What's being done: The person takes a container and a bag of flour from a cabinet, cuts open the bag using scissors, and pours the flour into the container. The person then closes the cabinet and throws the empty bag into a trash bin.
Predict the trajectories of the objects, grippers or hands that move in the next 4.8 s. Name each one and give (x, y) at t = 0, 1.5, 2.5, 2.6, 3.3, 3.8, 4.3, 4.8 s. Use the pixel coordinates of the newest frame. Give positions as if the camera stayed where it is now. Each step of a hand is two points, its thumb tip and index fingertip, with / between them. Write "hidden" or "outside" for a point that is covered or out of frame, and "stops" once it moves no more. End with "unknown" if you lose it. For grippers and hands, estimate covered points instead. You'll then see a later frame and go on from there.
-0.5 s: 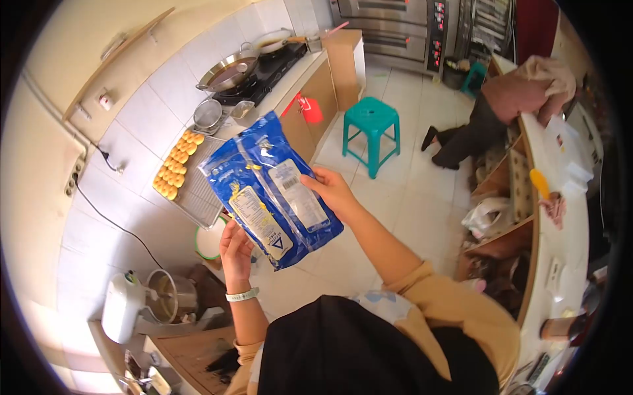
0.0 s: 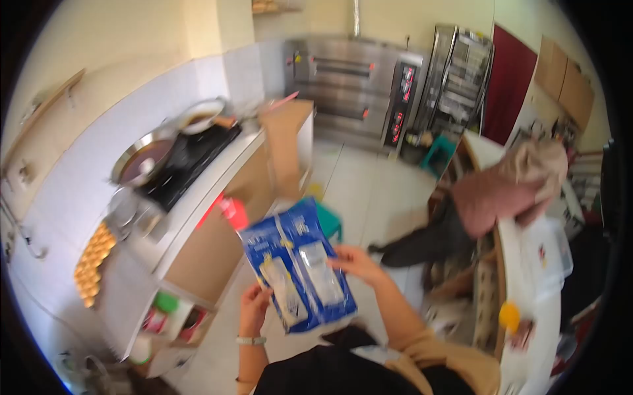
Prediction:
blue flour bag: (298, 267) (425, 136) (421, 139) stops
beige cloth rag: hidden (454, 125) (453, 124) (452, 119) (440, 113) (436, 119) (445, 119) (464, 124)
left hand: (270, 293)/(270, 285) (391, 121)/(390, 126) (448, 115)/(448, 117) (448, 110)/(449, 111) (443, 96)/(444, 100) (436, 101)/(440, 105) (451, 105)/(453, 108) (456, 125)/(458, 124)
right hand: (328, 264)/(325, 257) (425, 127)/(426, 125) (447, 115)/(449, 116) (447, 109)/(449, 110) (431, 103)/(434, 106) (431, 106)/(441, 108) (443, 105)/(445, 109) (447, 118)/(449, 119)

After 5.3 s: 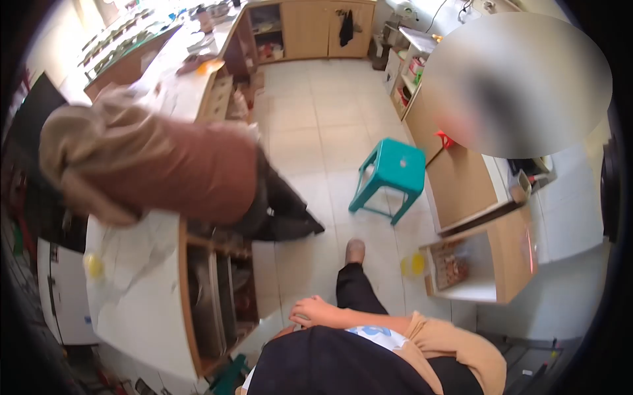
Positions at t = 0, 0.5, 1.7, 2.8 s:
left hand: (311, 323)/(300, 317) (325, 191)/(315, 201) (269, 55)/(268, 59) (256, 17)/(259, 18)
right hand: (294, 319)/(294, 316) (367, 122)/(370, 129) outside outside

